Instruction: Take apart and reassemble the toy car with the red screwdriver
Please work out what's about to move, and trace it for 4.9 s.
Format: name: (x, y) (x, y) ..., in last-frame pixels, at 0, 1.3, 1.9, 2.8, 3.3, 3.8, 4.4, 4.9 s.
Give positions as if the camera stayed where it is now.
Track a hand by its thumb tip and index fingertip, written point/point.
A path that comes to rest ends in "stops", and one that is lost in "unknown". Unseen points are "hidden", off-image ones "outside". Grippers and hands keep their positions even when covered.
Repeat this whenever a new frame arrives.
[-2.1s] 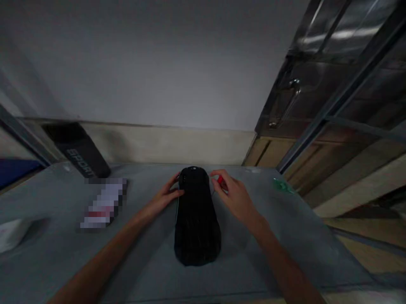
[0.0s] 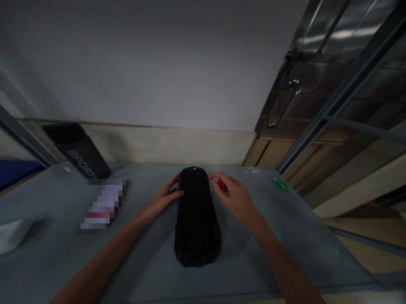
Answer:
red screwdriver: (221, 183) (218, 184) (220, 184) (221, 185) (223, 180) (188, 184) (178, 186) (178, 187)
right hand: (214, 183)/(207, 181) (214, 184)/(207, 182) (214, 184)/(208, 181) (214, 183)/(208, 181) (218, 180)/(213, 175) (181, 186)/(179, 187) (176, 186)/(172, 186) (172, 192)/(165, 189)

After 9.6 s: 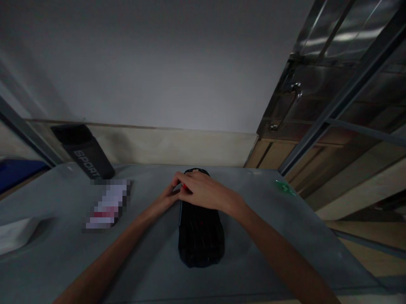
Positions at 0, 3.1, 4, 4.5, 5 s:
red screwdriver: (184, 187) (217, 192) hidden hidden hidden
black toy car chassis: (200, 219) (201, 216) (202, 222) (237, 210) (236, 213)
blue toy car body shell: hidden hidden (184, 223) (199, 216) (198, 216)
left hand: (188, 193)/(187, 182) (188, 196)/(185, 173) stops
right hand: (179, 191)/(174, 188) (201, 162)/(197, 169) (188, 199)/(187, 169) (241, 188)/(233, 181) (244, 197)/(236, 189)

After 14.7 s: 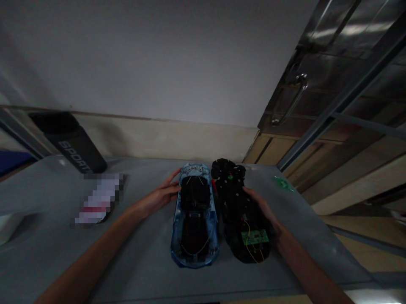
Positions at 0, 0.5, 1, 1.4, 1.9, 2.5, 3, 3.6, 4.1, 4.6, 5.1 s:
black toy car chassis: (239, 210) (252, 200) (252, 201) (255, 206) (235, 212) (199, 214) (197, 215) stops
blue toy car body shell: (195, 214) (195, 213) (196, 214) (197, 211) (198, 212) (180, 219) hidden hidden hidden hidden hidden
right hand: (238, 189)/(233, 196) (252, 180)/(237, 180) (256, 180)/(237, 181) (263, 188)/(242, 190) (231, 176)/(215, 178) (176, 192)/(195, 172) (184, 184)/(196, 176) (215, 184)/(213, 182) (220, 209)/(217, 212) (218, 209)/(215, 211) (209, 198)/(211, 200)

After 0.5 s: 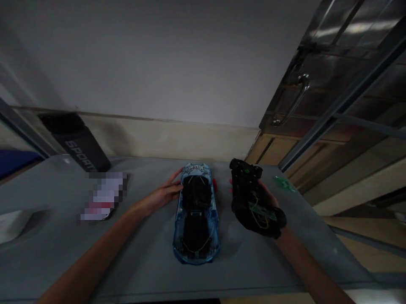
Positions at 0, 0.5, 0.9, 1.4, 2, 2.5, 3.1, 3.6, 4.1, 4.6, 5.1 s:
black toy car chassis: (253, 199) (253, 200) (256, 206) (236, 210) (200, 212) (199, 214) stops
blue toy car body shell: (197, 212) (197, 212) (198, 210) (199, 210) (182, 217) hidden hidden hidden hidden hidden hidden
right hand: (253, 179)/(238, 179) (256, 179)/(238, 180) (264, 188)/(243, 189) (232, 175)/(216, 178) (178, 191)/(197, 171) (186, 182)/(197, 175) (216, 183)/(214, 182) (221, 208)/(218, 211) (219, 207)/(216, 210) (210, 196)/(212, 199) (209, 198)/(213, 200)

